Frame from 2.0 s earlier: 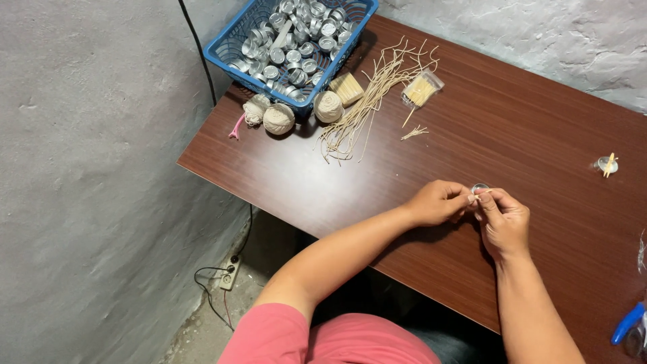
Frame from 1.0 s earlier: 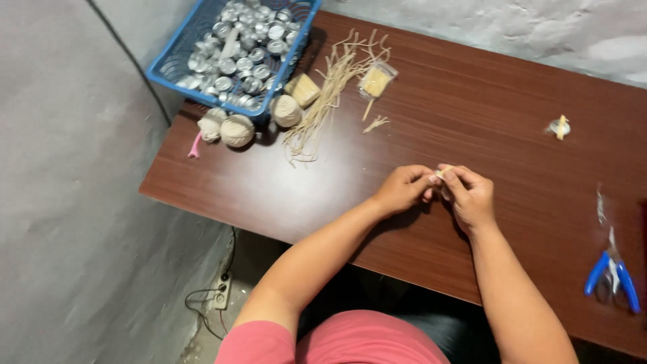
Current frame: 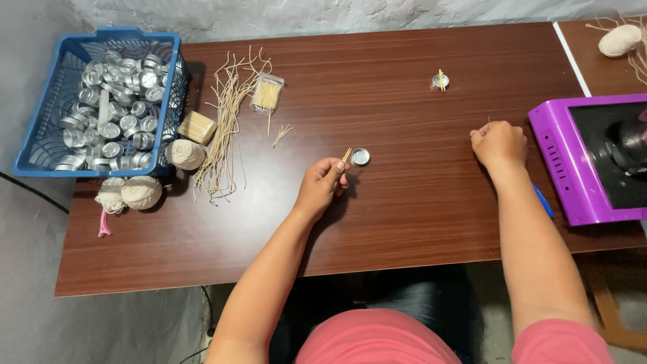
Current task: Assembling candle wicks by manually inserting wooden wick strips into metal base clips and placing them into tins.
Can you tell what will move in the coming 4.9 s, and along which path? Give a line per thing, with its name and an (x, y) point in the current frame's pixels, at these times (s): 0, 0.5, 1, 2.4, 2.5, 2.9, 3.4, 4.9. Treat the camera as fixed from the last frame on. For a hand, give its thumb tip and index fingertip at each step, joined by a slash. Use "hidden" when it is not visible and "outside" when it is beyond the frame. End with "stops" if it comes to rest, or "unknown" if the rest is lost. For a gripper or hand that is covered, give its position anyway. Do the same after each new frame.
wooden stick pair with wick: (346, 157) (350, 159) (358, 168) (362, 181) stops
left hand: (343, 162)/(347, 170) (346, 165)/(353, 170) (352, 173)/(357, 180) (358, 180)/(361, 188) (358, 180)/(360, 188) (358, 181)/(360, 189) (358, 182)/(360, 190) (358, 182)/(364, 177)
right hand: (475, 132)/(479, 140) (468, 124)/(465, 125) (368, 164)/(360, 160) (369, 176)/(361, 177) (365, 182)/(360, 179) (362, 185)/(354, 170) (361, 185)/(358, 178) (364, 178)/(365, 176)

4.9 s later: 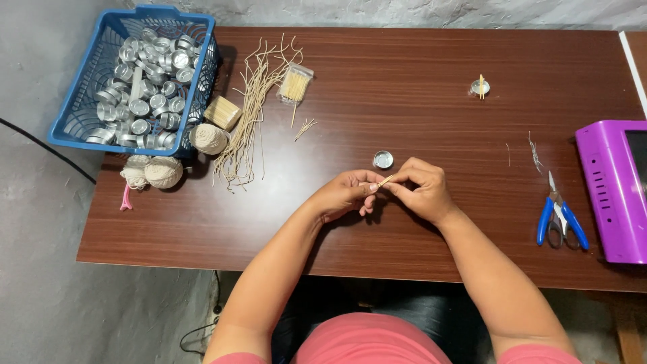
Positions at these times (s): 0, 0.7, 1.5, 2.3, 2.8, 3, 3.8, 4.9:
wooden stick pair with wick: (384, 182) (383, 181) (382, 173) (393, 192) (392, 185) (384, 173) (394, 195) (385, 171)
left hand: (379, 187)/(385, 181) (375, 184)/(383, 176) (375, 174)/(380, 166) (387, 193)/(392, 190) (383, 187)/(388, 181) (375, 176)/(380, 171) (388, 196)/(392, 195) (374, 174)/(380, 169)
right hand: (386, 184)/(388, 182) (385, 182)/(389, 181) (387, 177)/(382, 177) (396, 185)/(393, 184) (391, 182)/(390, 183) (386, 180)/(386, 179) (395, 190)/(395, 197) (384, 176)/(383, 174)

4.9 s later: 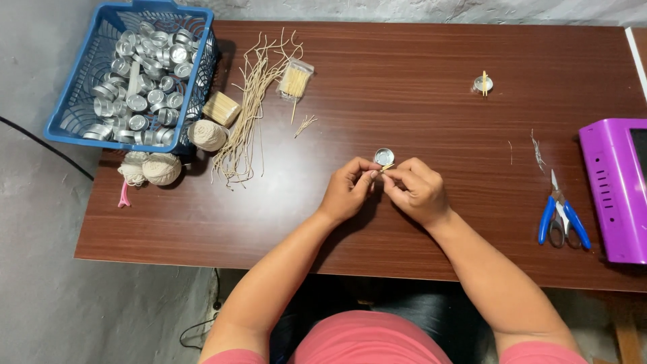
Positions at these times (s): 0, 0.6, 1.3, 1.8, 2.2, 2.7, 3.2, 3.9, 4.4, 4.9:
wooden stick pair with wick: (385, 169) (385, 177) (395, 189) (399, 190) (386, 174) (389, 188) (381, 181) (381, 176) (385, 179) (382, 184)
left hand: (374, 172)/(380, 167) (378, 179)/(384, 176) (385, 191)/(387, 191) (386, 193)/(387, 195) (376, 176)/(372, 171) (381, 187)/(375, 179) (378, 180)/(371, 175) (374, 175)/(367, 171) (377, 180)/(369, 174) (373, 181)/(366, 174)
right hand: (385, 174)/(383, 173) (387, 175)/(385, 164) (397, 184)/(386, 172) (398, 184)/(386, 177) (395, 176)/(386, 166) (390, 191)/(380, 183) (386, 182)/(383, 177) (389, 183)/(386, 178) (384, 181)/(383, 176) (379, 185)/(380, 181)

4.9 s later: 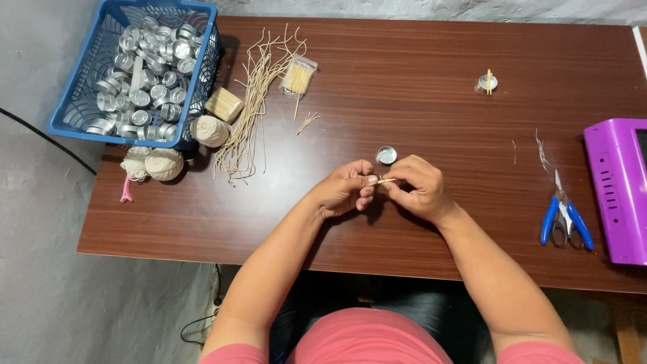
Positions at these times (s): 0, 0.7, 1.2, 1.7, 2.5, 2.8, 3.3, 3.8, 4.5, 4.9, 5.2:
small round metal tin: (386, 155) (386, 155) (386, 155) (386, 155) (386, 155) (386, 155) (391, 158) (422, 111) (456, 85) (462, 80) (469, 81)
wooden stick pair with wick: (385, 181) (391, 150) (386, 153) (388, 152) (389, 156) (389, 158) (396, 157) (425, 108) (458, 81) (463, 77) (469, 79)
left hand: (377, 178)/(369, 171) (360, 155)/(355, 154) (372, 165)/(368, 146) (372, 157)/(374, 156) (374, 163)/(373, 165) (378, 168)/(373, 165) (391, 171)/(385, 144) (423, 120)/(407, 110) (460, 95)/(440, 85) (463, 91)/(447, 84) (472, 93)/(452, 84)
right hand: (382, 182)/(384, 178) (403, 148)/(400, 147) (399, 152)/(397, 147) (400, 154)/(396, 143) (402, 153)/(397, 150) (402, 154)/(397, 150) (429, 137)/(425, 126) (457, 129)/(461, 121) stops

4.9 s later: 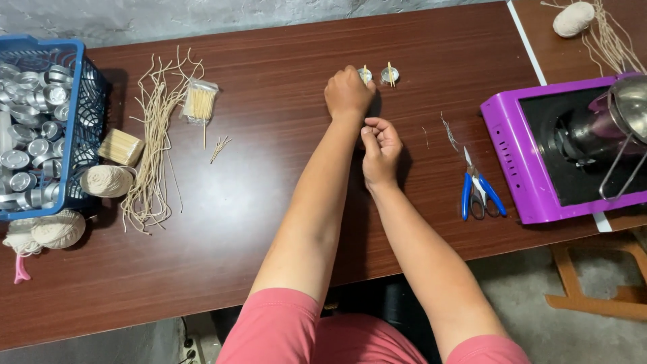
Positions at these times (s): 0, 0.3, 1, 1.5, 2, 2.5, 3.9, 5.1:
thin wooden sticks: (204, 136) (204, 136) (204, 136) hidden hidden hidden (189, 165) (293, 168)
left hand: (370, 85)/(354, 81) (379, 86)/(358, 81) (250, 130)/(247, 126) (201, 134)/(197, 136) (184, 125)/(185, 125) (195, 121)/(193, 125) (202, 174)/(201, 175) (292, 181)/(280, 167)
right hand: (365, 129)/(366, 121) (366, 130)/(365, 122) (361, 127)/(363, 117) (360, 126)/(362, 118) (361, 128)/(365, 118) (360, 129)/(363, 119) (332, 142)/(330, 130) (292, 167)/(292, 164)

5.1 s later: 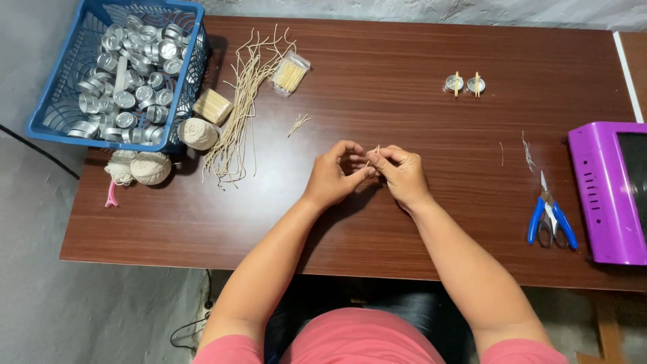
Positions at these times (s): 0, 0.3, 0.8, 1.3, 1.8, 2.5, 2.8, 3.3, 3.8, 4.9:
short wick string: hidden hidden hidden (326, 120) (368, 152) (366, 159) (365, 158) (364, 159) (365, 159) (362, 165)
left hand: (368, 168)/(360, 152) (291, 128)/(285, 124) (285, 128)/(281, 129) (323, 126)/(323, 124) (362, 156)/(365, 154) (363, 160)/(368, 159) (363, 159)/(366, 159) (364, 161)/(368, 160) (365, 161)/(368, 161) (359, 158)/(361, 155)
right hand: (369, 155)/(369, 153) (375, 147)/(373, 147) (375, 147)/(374, 147) (381, 145)/(376, 145) (378, 155)/(378, 147) (370, 164)/(375, 153) (370, 162)/(370, 156) (371, 161)/(369, 153) (372, 158)/(372, 156) (368, 166)/(363, 161)

